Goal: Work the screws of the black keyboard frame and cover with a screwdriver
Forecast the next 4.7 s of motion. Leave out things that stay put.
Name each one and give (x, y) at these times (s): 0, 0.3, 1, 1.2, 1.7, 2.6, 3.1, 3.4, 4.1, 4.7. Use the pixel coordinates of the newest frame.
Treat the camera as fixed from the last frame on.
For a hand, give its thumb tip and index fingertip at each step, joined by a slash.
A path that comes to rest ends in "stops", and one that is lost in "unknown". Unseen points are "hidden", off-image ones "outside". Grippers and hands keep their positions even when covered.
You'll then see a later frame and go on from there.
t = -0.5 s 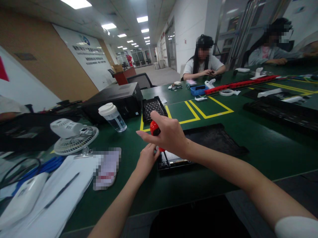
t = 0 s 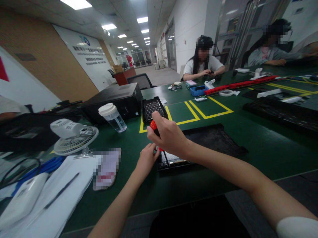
right hand: (149, 128)/(150, 123) (148, 130)/(144, 123) (162, 125)/(147, 123) (164, 126)/(148, 125) (165, 127)/(153, 125) (152, 141)/(153, 131) (148, 136)/(154, 129) (145, 137)/(152, 130) (137, 139)/(153, 133) (138, 134)/(153, 128)

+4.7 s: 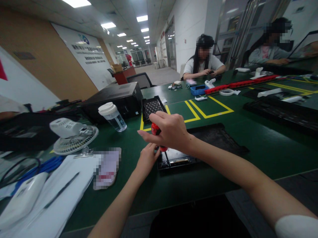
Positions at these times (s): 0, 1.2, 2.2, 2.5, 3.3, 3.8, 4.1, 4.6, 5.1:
right hand: (139, 133)/(154, 127) (152, 128)/(151, 127) (156, 143)/(149, 129) (154, 137)/(146, 134) (148, 142)/(149, 135) (147, 140)/(154, 133) (145, 139)/(155, 132) (144, 138)/(158, 131) (140, 137)/(158, 130)

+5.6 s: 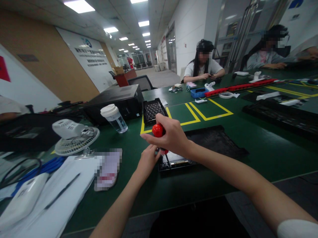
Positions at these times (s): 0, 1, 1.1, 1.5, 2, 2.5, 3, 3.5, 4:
red and black screwdriver: (162, 145) (162, 143) (162, 142) (164, 141) (167, 140) (167, 139) (167, 142) stops
right hand: (142, 136)/(160, 130) (150, 128)/(145, 123) (150, 129)/(145, 124) (153, 134)/(151, 126) (163, 124)/(159, 125) (166, 123)/(159, 123) (164, 129)/(157, 127) (162, 134)/(159, 131) (158, 137)/(160, 131)

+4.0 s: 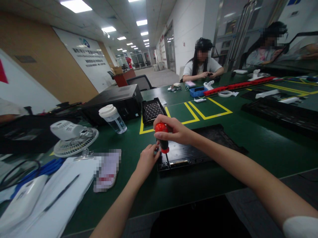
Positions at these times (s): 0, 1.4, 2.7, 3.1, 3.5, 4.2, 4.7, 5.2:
right hand: (155, 137)/(157, 132) (149, 127)/(157, 127) (160, 125)/(157, 128) (162, 126)/(155, 129) (160, 128)/(154, 129) (158, 134)/(153, 134) (157, 136)/(154, 134) (154, 137)/(156, 135)

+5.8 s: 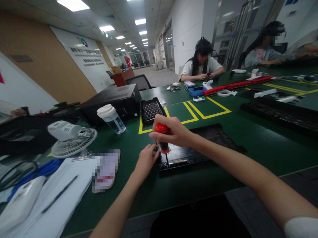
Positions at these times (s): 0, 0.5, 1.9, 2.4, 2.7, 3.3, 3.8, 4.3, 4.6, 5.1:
right hand: (150, 137)/(157, 133) (147, 135)/(157, 132) (149, 128)/(147, 126) (152, 128)/(141, 125) (155, 135)/(148, 132) (154, 139)/(152, 130) (151, 142)/(155, 128) (148, 143)/(155, 131) (145, 142)/(156, 131) (139, 143)/(155, 131)

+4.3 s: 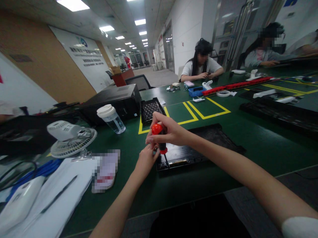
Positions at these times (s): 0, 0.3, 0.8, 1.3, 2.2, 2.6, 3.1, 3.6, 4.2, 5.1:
right hand: (148, 143)/(155, 130) (145, 142)/(156, 131) (140, 142)/(155, 130) (141, 139)/(143, 130) (148, 135)/(142, 129) (144, 138)/(143, 131) (145, 134)/(151, 130) (147, 127)/(155, 126) (154, 125)/(155, 128) (156, 126)/(149, 127)

